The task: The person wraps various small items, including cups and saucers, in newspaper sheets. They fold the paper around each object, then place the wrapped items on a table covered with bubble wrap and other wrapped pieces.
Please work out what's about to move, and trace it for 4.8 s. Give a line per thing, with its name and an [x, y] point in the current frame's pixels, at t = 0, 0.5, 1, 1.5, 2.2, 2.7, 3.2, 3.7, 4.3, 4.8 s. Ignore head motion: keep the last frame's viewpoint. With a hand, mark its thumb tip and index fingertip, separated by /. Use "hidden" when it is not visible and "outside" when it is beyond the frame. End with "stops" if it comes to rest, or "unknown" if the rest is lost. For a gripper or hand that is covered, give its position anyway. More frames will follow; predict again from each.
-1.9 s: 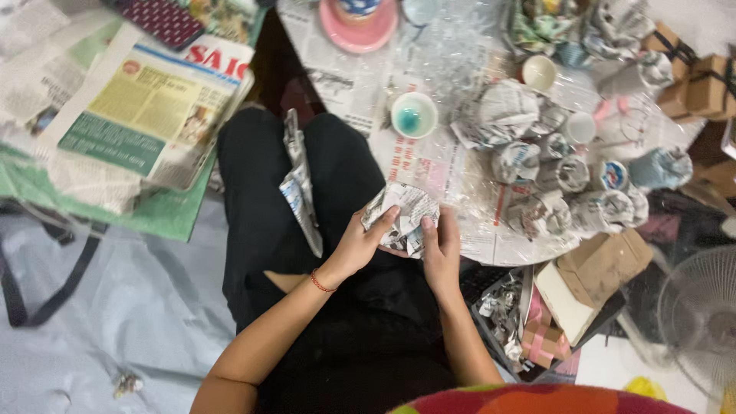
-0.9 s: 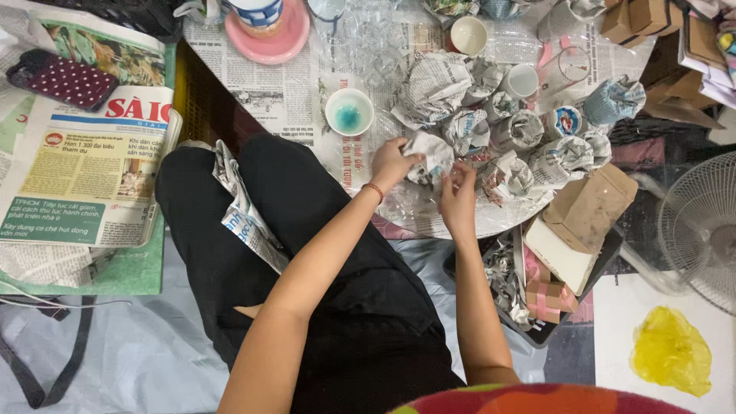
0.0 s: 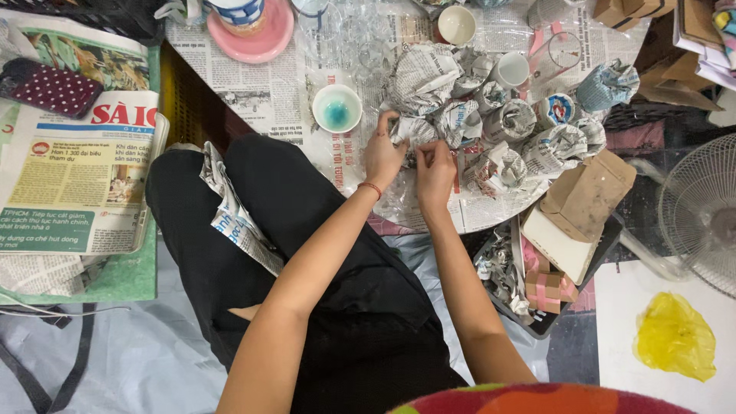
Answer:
small newspaper-wrapped bundle: [413, 135] [416, 135] [411, 136] [419, 144] [415, 147] stops
tall cup stuffed with newspaper: [511, 121] [511, 121] [511, 121] [511, 121] [505, 125] [498, 59] [469, 65] stops
tiny cup stuffed with newspaper: [491, 95] [491, 95] [491, 95] [491, 95] [491, 95] [491, 95] [491, 95] [484, 105] [578, 97] [557, 112]
left hand: [406, 142]/[393, 118] [406, 142]/[401, 119] [403, 167]/[413, 139] [421, 178]/[416, 133] [409, 159]/[410, 151] [408, 159]/[409, 155] [409, 160]/[411, 147] stops
right hand: [418, 149]/[425, 149] [402, 171]/[411, 146] [409, 175]/[417, 148] [457, 164]/[452, 146] [494, 143]/[523, 105] [494, 76]/[520, 35] [476, 64]/[508, 23] [471, 105]/[505, 100] [564, 98]/[599, 90] [558, 109]/[589, 104]

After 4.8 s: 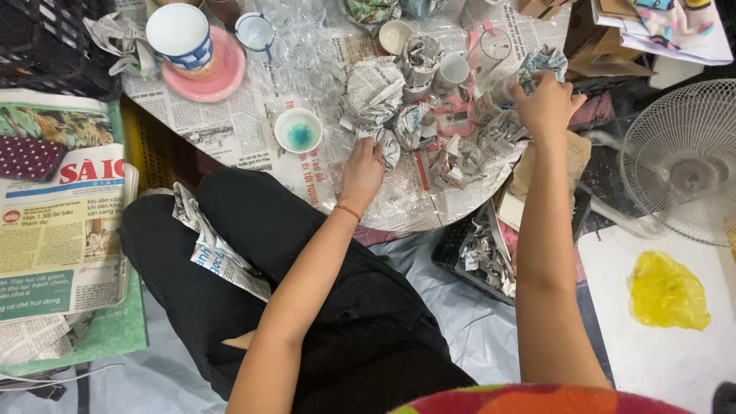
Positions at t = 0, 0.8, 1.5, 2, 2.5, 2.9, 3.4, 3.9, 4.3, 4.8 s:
small newspaper-wrapped bundle: [382, 147] [383, 146] [381, 148] [382, 148] [383, 150] [386, 148] [414, 144] [404, 140] stops
newspaper bundle with blue print: [415, 125] [415, 125] [418, 120] [456, 103] stops
newspaper sheet with blue headline: [224, 261] [224, 261] [224, 261] [224, 261] [224, 261] [224, 261] [224, 261] [224, 261] [229, 268] [187, 290]
left hand: [380, 160]/[379, 149] [381, 160]/[381, 150] [391, 185]/[377, 153] [392, 176]/[381, 145] [395, 170]/[381, 143] [392, 170]/[382, 146] [395, 160]/[417, 131] [289, 199]/[285, 177] [237, 273]/[214, 275] [159, 301]/[153, 305]
right hand: [510, 87]/[538, 78] [509, 87]/[541, 66] [410, 139]/[441, 101] [442, 117]/[479, 83] [428, 120]/[440, 95] [398, 167]/[400, 163] [413, 159]/[410, 155] [358, 182]/[369, 160] [218, 270]/[226, 245] [218, 260]/[214, 239]

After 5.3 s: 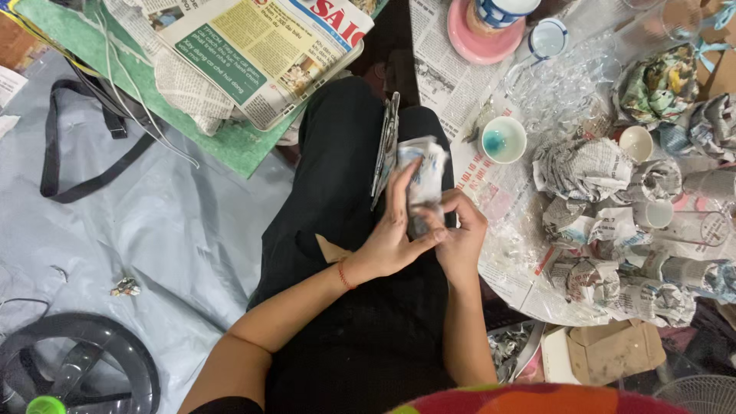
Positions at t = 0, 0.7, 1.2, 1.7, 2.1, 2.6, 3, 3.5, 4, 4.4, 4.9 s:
newspaper sheet with blue headline: [421, 184] [438, 209] [450, 213] [437, 230] [430, 233] [444, 204] [421, 99] [378, 122] [464, 72] [498, 7] outside
white cup with blue stripes: [546, 39] [546, 39] [546, 39] [546, 39] [546, 39] [546, 39] [546, 39] [546, 39] [543, 47] [541, 52] [539, 57]
left hand: [443, 233]/[411, 162] [433, 214]/[443, 192] [400, 184]/[412, 163] [428, 213]/[441, 171] [429, 194]/[436, 161] [440, 155]/[432, 139] [401, 69]/[402, 48] [369, 195]/[367, 173] [414, 119]/[430, 103] [493, 61]/[473, 21] [431, 22]/outside
right hand: [421, 209]/[436, 215] [448, 216]/[447, 236] [517, 210]/[537, 201] [470, 246]/[461, 223] [443, 236]/[470, 209] [443, 237]/[454, 241] [407, 227]/[424, 226] [403, 242]/[384, 220] [430, 147]/[448, 85] [486, 83]/[492, 28] [556, 51]/[564, 42]

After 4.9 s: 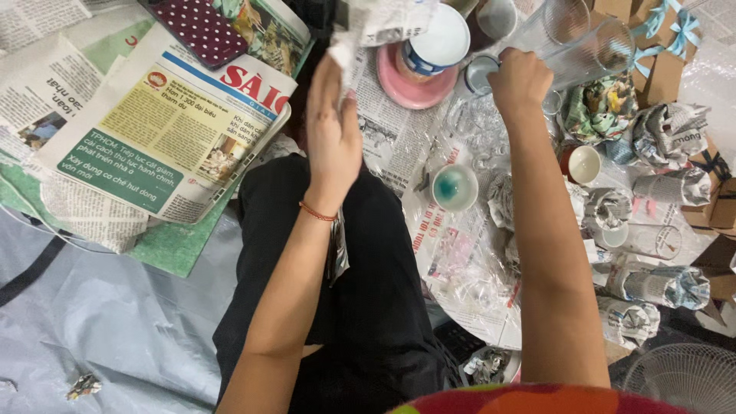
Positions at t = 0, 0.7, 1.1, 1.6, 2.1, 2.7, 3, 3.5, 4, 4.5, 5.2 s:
newspaper sheet with blue headline: [374, 21] [370, 31] [369, 65] [533, 208] [551, 245] [476, 175] [433, 183] [477, 213] [466, 207] [453, 213] [463, 189]
white cup with blue stripes: [481, 76] [488, 60] [547, 74] [422, 249] [424, 265] [422, 239] [423, 234] [454, 249] [447, 250] [447, 267] [431, 255]
left hand: [349, 95]/[338, 59] [339, 112]/[340, 96] [323, 132]/[323, 106] [396, 240]/[428, 186] [413, 223]/[449, 200] [386, 191]/[405, 162] [388, 189]/[421, 166] [430, 273]/[445, 191] [443, 267]/[453, 212] [447, 259]/[460, 216] [440, 245]/[454, 209]
right hand: [498, 74]/[505, 62] [512, 55]/[521, 53] [581, 78]/[593, 75] [454, 239]/[463, 235] [455, 252]/[460, 250] [406, 262]/[442, 241] [391, 266]/[443, 234] [431, 279]/[478, 238] [418, 273]/[474, 239] [415, 281]/[467, 268] [442, 270]/[462, 277]

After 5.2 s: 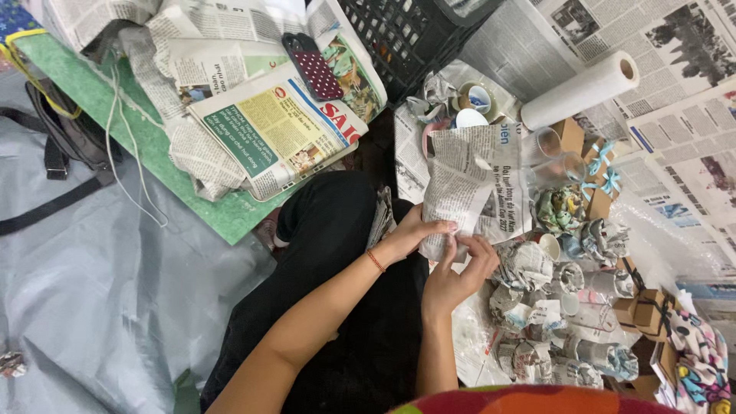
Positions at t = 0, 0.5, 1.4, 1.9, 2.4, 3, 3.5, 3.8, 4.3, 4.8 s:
newspaper sheet with blue headline: [474, 184] [480, 180] [430, 187] [436, 185] [442, 177] [449, 160] [440, 164] [434, 161] [428, 172] [421, 198]
white cup with blue stripes: [442, 233] [449, 229] [427, 223] [439, 227] [428, 220] [425, 210] [408, 207] [411, 196] [414, 216] [416, 227]
left hand: [449, 226]/[456, 213] [439, 216]/[446, 200] [408, 180]/[431, 178] [423, 205]/[437, 201] [403, 193]/[423, 190] [414, 216]/[425, 199] [410, 204]/[415, 197] [417, 210]/[413, 196] [412, 219]/[413, 190] [408, 227]/[414, 198]
right hand: [453, 236]/[469, 236] [441, 236]/[475, 224] [419, 245]/[452, 217] [428, 241]/[465, 220] [395, 244]/[463, 209] [447, 219]/[459, 189] [442, 215]/[460, 203] [417, 227]/[437, 212] [404, 227]/[445, 207] [412, 240]/[445, 213]

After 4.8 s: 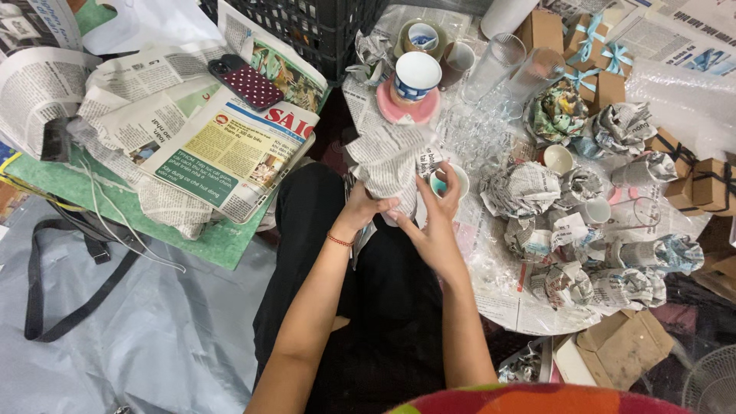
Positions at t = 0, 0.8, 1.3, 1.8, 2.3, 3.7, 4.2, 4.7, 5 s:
newspaper sheet with blue headline: [393, 167] [390, 174] [405, 179] [479, 204] [479, 224] [497, 224] [457, 221] [450, 234] [465, 231]
white cup with blue stripes: [399, 198] [407, 205] [420, 217] [479, 227] [485, 236] [454, 240] [437, 243] [434, 250] [437, 253]
left hand: [393, 200]/[394, 166] [396, 212]/[398, 194] [399, 220]/[408, 188] [448, 238]/[444, 203] [435, 258]/[426, 245] [463, 233]/[461, 209] [421, 213]/[424, 196] [451, 257]/[442, 207] [440, 243]/[441, 220]
right hand: [395, 215]/[417, 175] [392, 220]/[420, 179] [411, 227]/[433, 189] [515, 225]/[476, 193] [525, 238]/[495, 216] [465, 227]/[445, 219] [448, 225]/[419, 232] [444, 234]/[421, 233] [444, 236]/[412, 238]

